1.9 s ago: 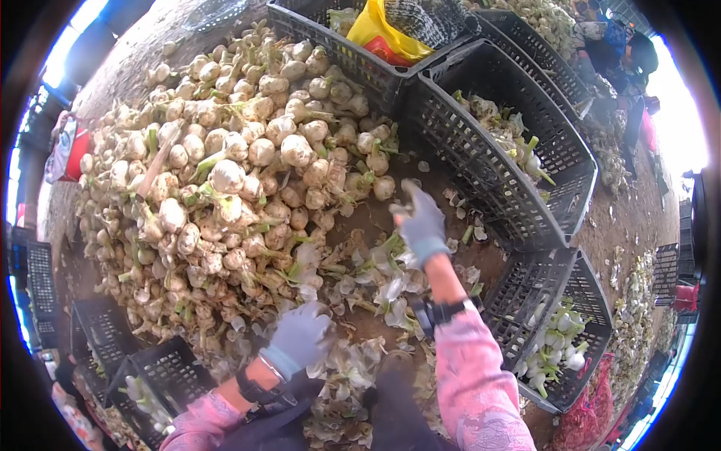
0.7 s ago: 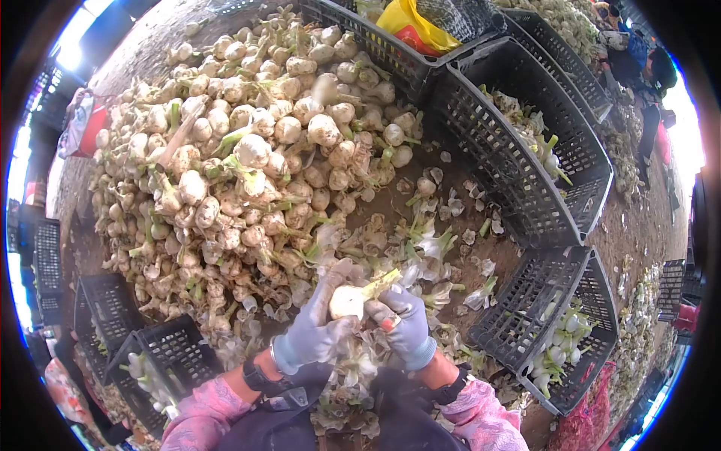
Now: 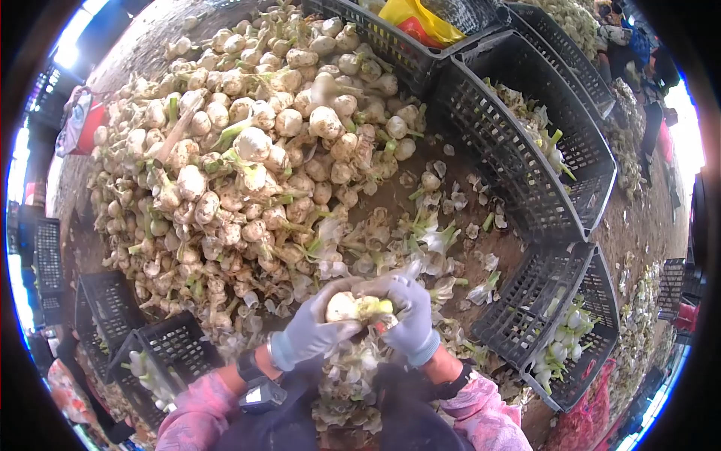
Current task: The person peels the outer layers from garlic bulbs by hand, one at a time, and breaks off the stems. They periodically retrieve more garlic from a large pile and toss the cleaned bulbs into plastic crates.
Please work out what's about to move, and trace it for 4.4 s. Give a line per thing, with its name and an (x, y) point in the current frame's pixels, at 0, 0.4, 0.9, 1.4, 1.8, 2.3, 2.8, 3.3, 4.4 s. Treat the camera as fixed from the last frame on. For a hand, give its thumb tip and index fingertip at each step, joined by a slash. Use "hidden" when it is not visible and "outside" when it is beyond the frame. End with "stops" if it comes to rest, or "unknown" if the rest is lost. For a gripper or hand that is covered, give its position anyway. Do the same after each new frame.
garlic bulb with green stem: (347, 308) (352, 328) (389, 301) (388, 304) (380, 298) (385, 299) (372, 299) (362, 296) (350, 319)
left hand: (359, 325)/(361, 286) (355, 348)/(373, 309) (347, 330)/(342, 317) (346, 319)/(351, 308) (355, 324)/(371, 309) (341, 320)/(341, 305) (351, 314)/(346, 310) (356, 315)/(351, 276) (350, 336)/(358, 295)
right hand: (369, 309)/(362, 290) (404, 280)/(408, 242) (407, 323)/(404, 290) (407, 334)/(405, 299) (387, 338)/(383, 305) (413, 313)/(408, 289) (367, 344)/(368, 322) (371, 340)/(366, 321) (375, 310)/(380, 291)

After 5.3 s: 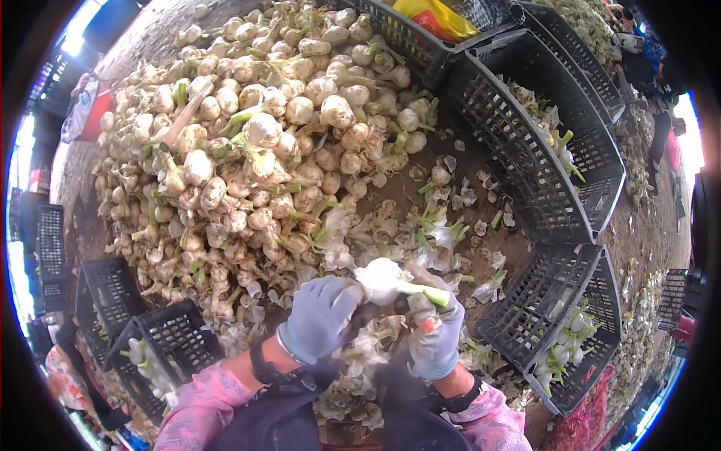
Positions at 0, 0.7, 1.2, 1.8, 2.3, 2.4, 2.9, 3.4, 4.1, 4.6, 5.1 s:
garlic bulb with green stem: (382, 281) (420, 297) hidden hidden hidden hidden hidden hidden hidden hidden hidden
small garlic bulb with stem: (440, 176) (440, 176) (451, 167) (375, 283) (382, 301) (382, 300) (366, 289) (370, 303) (370, 292) (401, 293) (571, 326)
left hand: (366, 310)/(360, 294) (398, 300)/(402, 288) (378, 317)/(383, 307) (383, 311)/(370, 256) (385, 321)/(382, 274) (384, 314)/(386, 275) (371, 297)/(362, 263) (360, 308)/(379, 270) (382, 307)/(355, 249) (369, 305)/(377, 298) (364, 321)/(356, 306)
right hand: (410, 298)/(411, 273) (471, 311)/(453, 291) (453, 192)/(447, 167) (396, 290)/(378, 279) (397, 304)/(393, 312) (396, 309)/(392, 312) (389, 298)/(391, 287) (411, 294)/(391, 282) (390, 306)/(387, 280) (419, 272)/(403, 270) (539, 282)/(521, 268)

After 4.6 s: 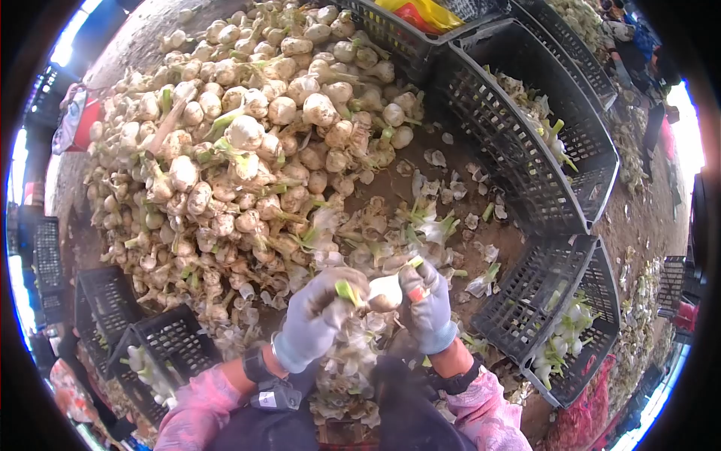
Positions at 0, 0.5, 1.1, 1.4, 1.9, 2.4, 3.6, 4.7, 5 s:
small garlic bulb with stem: (384, 293) (562, 326) hidden hidden hidden hidden hidden hidden hidden
garlic bulb with pale stem: hidden hidden (324, 266) (316, 274) (336, 299) (341, 303) (348, 320) (343, 306) (343, 308)
left hand: (354, 306)/(361, 298) (356, 320)/(347, 305) (325, 387)/(333, 388) (308, 297)/(306, 293) (347, 320)/(336, 271) (353, 327)/(344, 277) (355, 337)/(351, 280) (363, 325)/(343, 275) (352, 328)/(347, 289)
right hand: (405, 270)/(389, 268) (531, 277)/(510, 264) (355, 392)/(346, 385) (322, 279)/(309, 268) (354, 301)/(343, 297) (356, 307)/(346, 289) (365, 314)/(362, 292) (373, 316)/(374, 296) (372, 313)/(371, 302)

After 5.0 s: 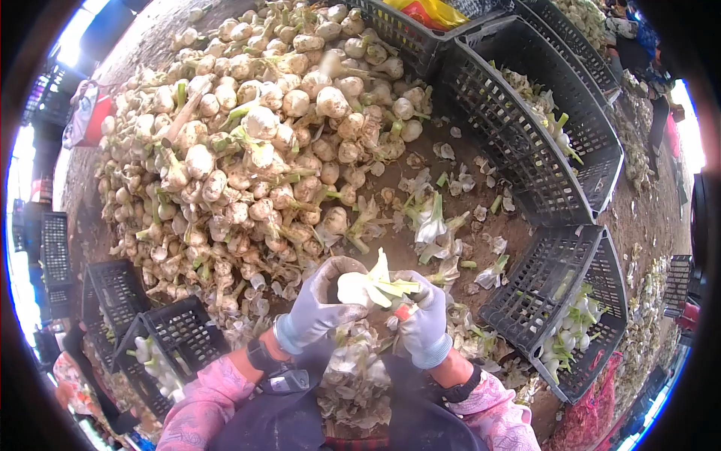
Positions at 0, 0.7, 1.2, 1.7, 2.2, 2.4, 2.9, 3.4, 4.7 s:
garlic bulb with pale stem: (355, 290) (363, 319) (355, 288) (382, 284) (379, 297) (372, 293) (392, 293) (601, 296) hidden
garlic bulb with long green stem: (335, 220) (335, 220) (335, 220) (335, 220) (335, 220) (335, 220) (335, 220) (336, 220) (367, 288)
left hand: (364, 308)/(360, 271) (355, 339)/(371, 289) (347, 312)/(350, 259) (365, 296)/(361, 268) (356, 286)/(358, 283) (345, 280)/(352, 279) (304, 266)/(329, 261) (337, 252)/(331, 217) (385, 311)/(372, 254)
right hand: (384, 294)/(383, 284) (421, 300)/(408, 281) (415, 285)/(421, 246) (375, 313)/(390, 269) (405, 303)/(386, 276) (394, 295)/(379, 267) (427, 295)/(388, 265) (605, 293)/(606, 265) (397, 276)/(385, 267)

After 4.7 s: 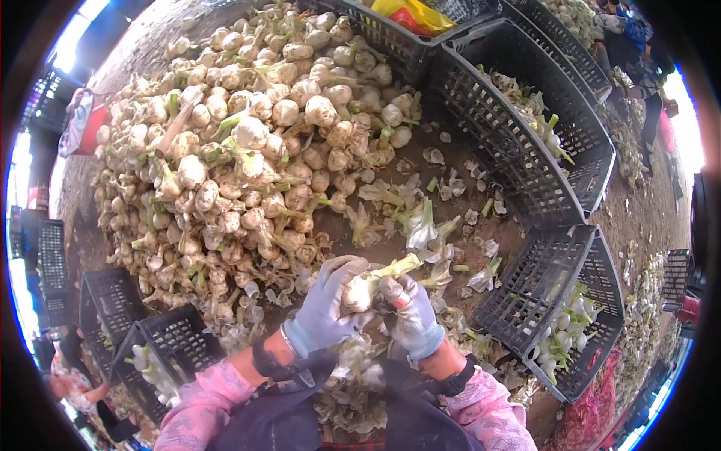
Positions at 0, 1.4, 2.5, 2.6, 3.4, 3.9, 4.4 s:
garlic bulb with long green stem: (357, 294) (363, 317) (382, 287) (376, 297) (379, 304) (381, 300) (373, 286)
left hand: (375, 317)/(360, 261) (357, 307)/(363, 279) (351, 320)/(363, 301) (362, 313)/(364, 284) (353, 325)/(375, 314) (344, 329)/(353, 317) (354, 307)/(352, 301)
right hand: (386, 282)/(375, 273) (401, 294)/(379, 281) (427, 268)/(414, 257) (421, 277)/(406, 266) (408, 295)/(400, 284) (429, 274)/(415, 267) (424, 269)/(408, 265)

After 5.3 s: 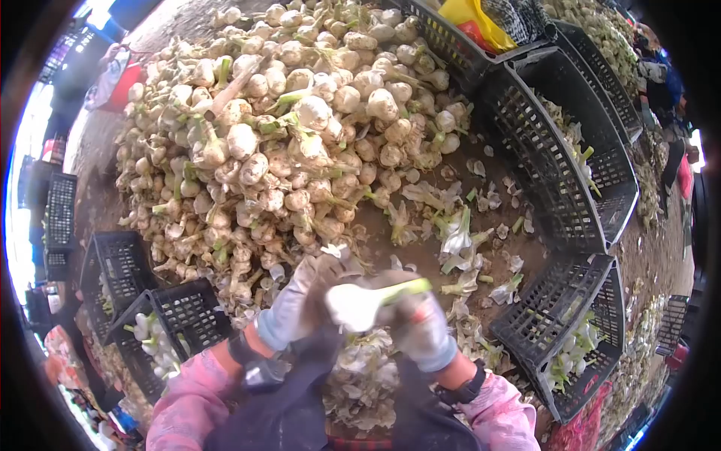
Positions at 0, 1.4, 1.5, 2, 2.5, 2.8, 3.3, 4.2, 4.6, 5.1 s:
garlic bulb with thick stem: hidden (363, 281) (365, 285) (370, 288) (370, 290) (369, 291) (370, 320) (389, 287) (395, 286) (423, 270)
left hand: (320, 264)/(335, 263) (359, 286)/(366, 254) (357, 288)/(369, 259) (379, 310)/(369, 257) (384, 315)/(375, 260) (389, 310)/(380, 256) (356, 328)/(399, 303) (400, 330)/(389, 315) (394, 364)/(411, 352) (379, 312)/(367, 289)
right hand: (413, 300)/(392, 278) (378, 280)/(372, 267) (379, 283)/(374, 271) (384, 287)/(384, 269) (391, 290)/(388, 275) (392, 290)/(389, 277) (402, 282)/(396, 253) (397, 302)/(406, 278) (412, 293)/(419, 276) (450, 266)/(443, 260)

